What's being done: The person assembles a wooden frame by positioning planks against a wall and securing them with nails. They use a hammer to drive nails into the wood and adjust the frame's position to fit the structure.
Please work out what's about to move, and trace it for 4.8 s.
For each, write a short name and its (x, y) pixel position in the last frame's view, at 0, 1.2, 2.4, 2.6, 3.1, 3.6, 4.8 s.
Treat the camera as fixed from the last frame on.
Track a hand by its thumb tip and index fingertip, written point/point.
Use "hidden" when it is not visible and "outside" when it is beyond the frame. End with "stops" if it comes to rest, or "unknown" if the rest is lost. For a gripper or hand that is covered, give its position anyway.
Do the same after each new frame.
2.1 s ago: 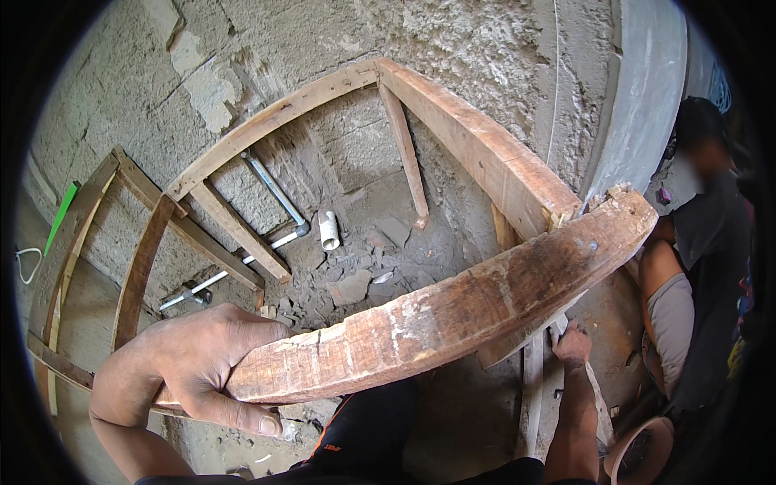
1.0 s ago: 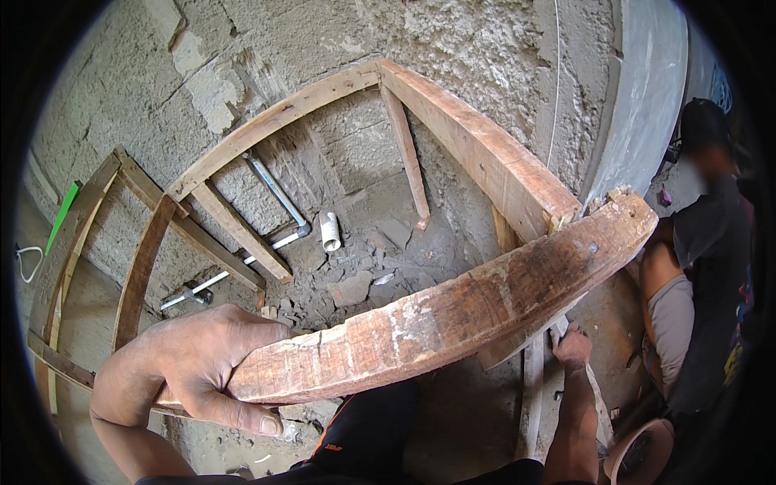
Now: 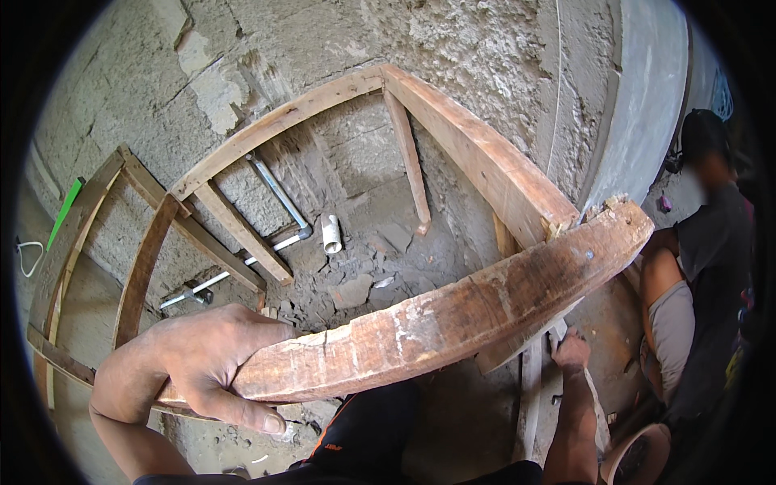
U-shaped wooden frame section: (592, 386) (586, 389) (585, 387) (583, 381) (582, 375) (579, 368) (588, 385)
left hand: (281, 433)/(295, 372) (276, 428)/(285, 344) (272, 416)/(271, 331) (274, 416)/(284, 324) (295, 415)/(315, 337) (299, 386)/(332, 309) (283, 382)/(316, 290)
right hand: (553, 339)/(570, 336) (550, 339)/(565, 336) (551, 337)/(566, 334) (556, 336)/(568, 331) (552, 370)/(565, 364) (570, 399)/(575, 399) (552, 372)/(558, 381)

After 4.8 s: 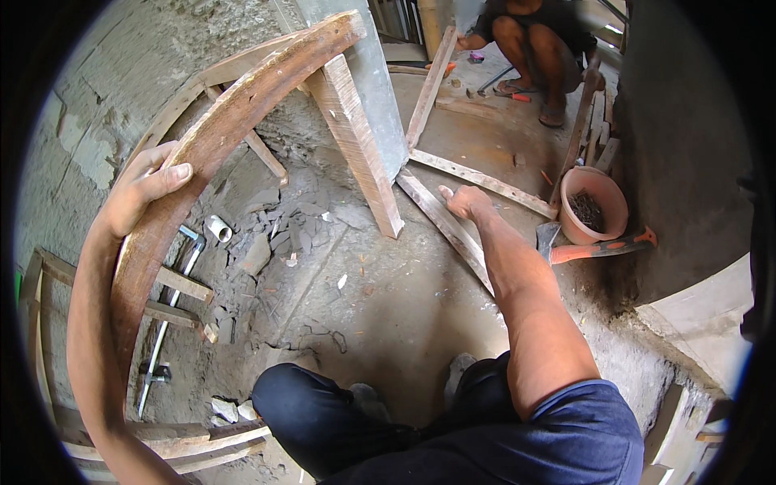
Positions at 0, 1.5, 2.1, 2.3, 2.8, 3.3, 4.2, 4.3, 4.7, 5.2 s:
U-shaped wooden frame section: (483, 181) (525, 114) (520, 124) (515, 128) (540, 131) (537, 148) (554, 139) stops
wooden plank with nails: (449, 228) (449, 228) (449, 228) (449, 228) (449, 228) (449, 228) (459, 233) (463, 226) (474, 197) (456, 87)
left hand: (191, 174)/(200, 157) (191, 173)/(201, 165) (192, 173)/(199, 162) (193, 173)/(199, 161) (190, 169)/(200, 160) (183, 161)/(190, 144) (174, 170)/(180, 156) (176, 169)/(182, 154) (192, 165)/(198, 149) (187, 170)/(198, 163)
right hand: (442, 189)/(459, 200) (483, 183)/(506, 173) (494, 200)/(507, 180) (492, 203)/(503, 180) (497, 204)/(505, 187) (511, 201)/(515, 191) (483, 282)/(490, 250) (489, 267)/(492, 249) (491, 245)/(480, 235) (474, 124)/(458, 104)

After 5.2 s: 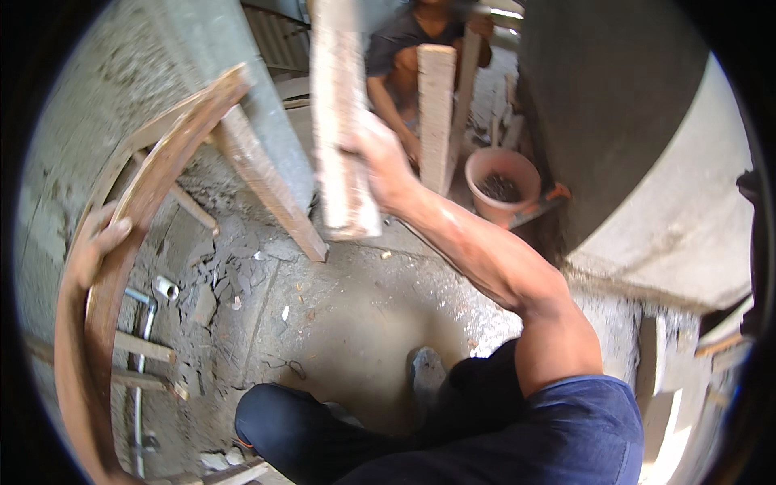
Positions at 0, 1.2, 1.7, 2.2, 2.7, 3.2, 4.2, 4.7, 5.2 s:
U-shaped wooden frame section: (435, 121) (435, 121) (435, 121) (435, 121) (435, 121) (435, 121) (424, 173) (431, 149) (466, 168)
wooden plank with nails: (339, 109) (431, 35) (404, 26) hidden hidden hidden hidden hidden hidden
left hand: (128, 227)/(136, 221) (119, 236)/(127, 230) (118, 231)/(124, 229) (110, 244)/(112, 235) (105, 200)/(116, 209) (106, 236)/(114, 225) (445, 169)/(441, 143) (456, 175)/(456, 157) (444, 195)/(436, 192)
right hand: (342, 138)/(331, 124) (454, 12)/(429, 22) (433, 14)/(415, 23) (436, 17)/(409, 27) (451, 27)/(403, 39) (449, 45)/(424, 45) (412, 90)/(409, 71) (432, 93)/(422, 87) (476, 87)/(444, 70)

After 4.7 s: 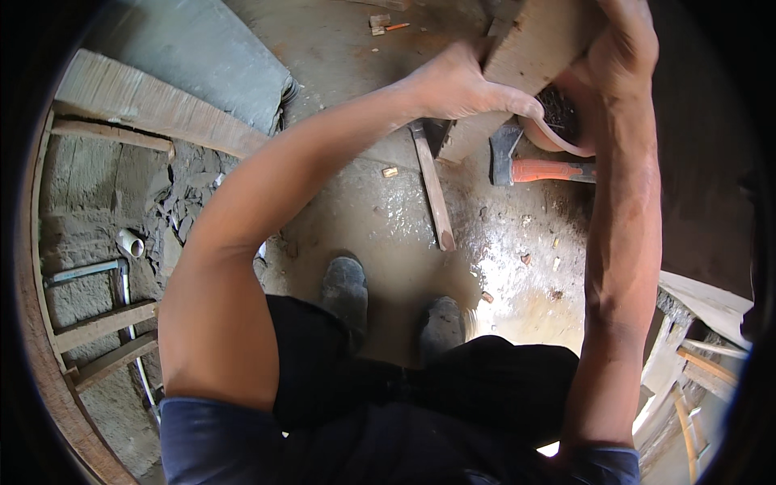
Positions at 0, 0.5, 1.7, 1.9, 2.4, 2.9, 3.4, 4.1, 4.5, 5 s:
U-shaped wooden frame section: (521, 67) (553, 97) (533, 188) (530, 190) (573, 198) (546, 94) (530, 80) (539, 85) (538, 89) (548, 75)
left hand: (540, 114)/(533, 71) (479, 96)/(465, 87) (493, 118)/(495, 113) (491, 119)/(492, 115) (493, 118)/(492, 116) (492, 72)/(493, 49) unknown

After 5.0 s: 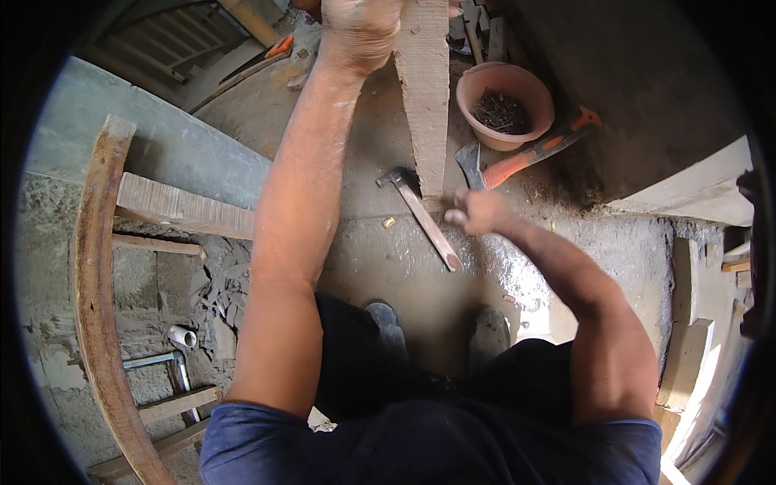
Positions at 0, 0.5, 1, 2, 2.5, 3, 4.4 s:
U-shaped wooden frame section: (426, 103) (416, 78) (431, 81) (438, 78) (439, 72) (448, 61) (437, 74)
claw hammer with wooden handle: (421, 218) (417, 204) (487, 214) outside (608, 17) (568, 35) (551, 31)
right hand: (448, 215)/(461, 202) (432, 233)/(438, 221) (520, 246)/(521, 225) (637, 51)/(637, 17) (588, 73)/(594, 45) (529, 63)/(521, 53) (534, 68)/(527, 62)

